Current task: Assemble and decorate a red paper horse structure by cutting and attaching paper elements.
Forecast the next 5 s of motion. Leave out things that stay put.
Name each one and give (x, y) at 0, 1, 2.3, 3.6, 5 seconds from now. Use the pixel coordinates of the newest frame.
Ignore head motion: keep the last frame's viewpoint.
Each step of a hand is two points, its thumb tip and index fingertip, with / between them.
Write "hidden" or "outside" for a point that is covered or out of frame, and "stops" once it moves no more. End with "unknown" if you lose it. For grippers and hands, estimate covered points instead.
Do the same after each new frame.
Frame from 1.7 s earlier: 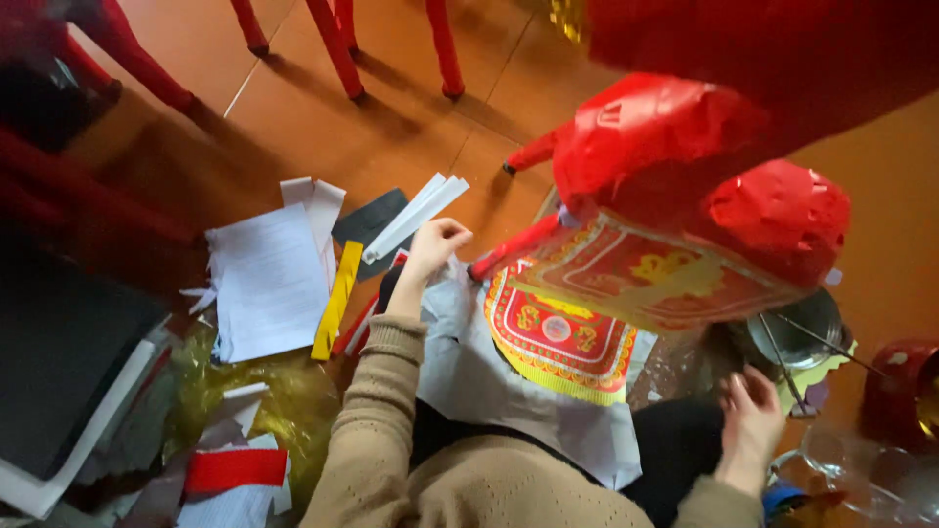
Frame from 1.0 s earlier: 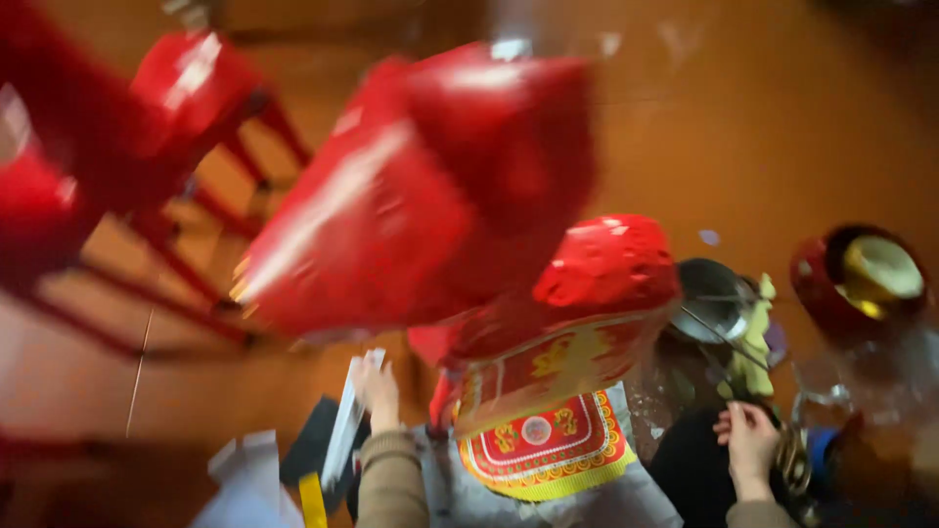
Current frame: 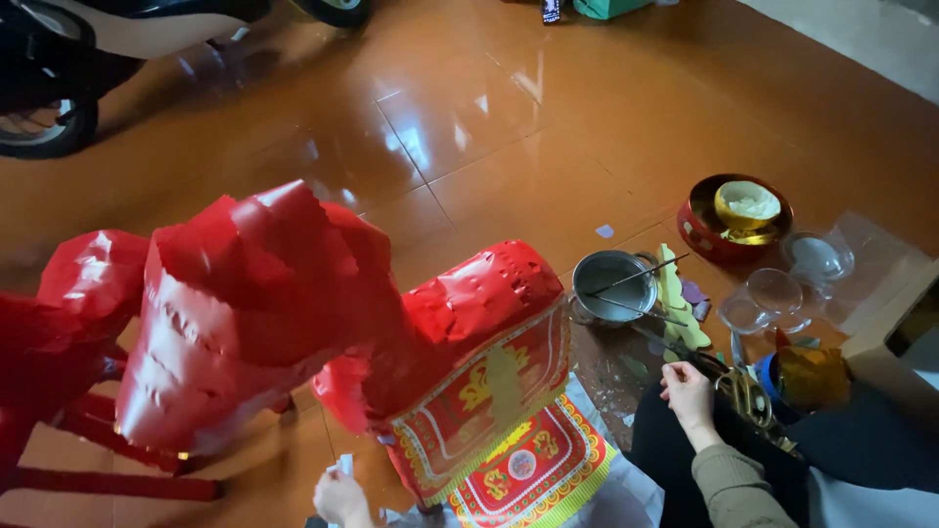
white paper strip: (346, 469) outside hidden (309, 395) (294, 418)
left hand: (330, 470)/(330, 478) (465, 519)/(451, 507) (343, 464)/(346, 463) (267, 338)/(89, 292) outside/(126, 509)
right hand: (665, 366)/(662, 371) (451, 525)/outside (345, 476)/(351, 457) (241, 365)/(232, 230) (697, 404)/(694, 397)

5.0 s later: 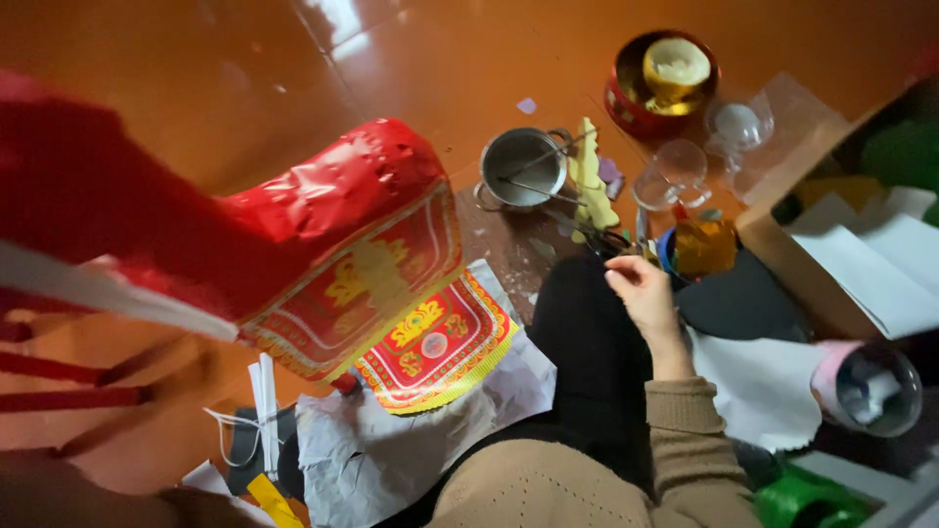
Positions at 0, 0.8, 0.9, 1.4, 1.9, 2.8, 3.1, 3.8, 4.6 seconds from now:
round pink tin with paper pieces: (866, 387) (866, 387) (866, 387) (866, 387) (865, 399) (668, 240) (633, 228) stops
left hand: outside/(5, 414) (429, 380)/(427, 350) (431, 377)/(431, 345) (412, 377)/(416, 342) (432, 382)/(430, 347) (427, 383)/(422, 357) (420, 388)/(414, 362) (430, 383)/(425, 356) (432, 386)/(425, 358)
right hand: (603, 271)/(602, 265) (687, 313)/(678, 326) (694, 323)/(684, 333) (791, 369)/(804, 360) (825, 366)/(824, 377) (648, 277)/(647, 275) (637, 265)/(631, 266) (629, 267)/(620, 259) (624, 229)/(620, 231)

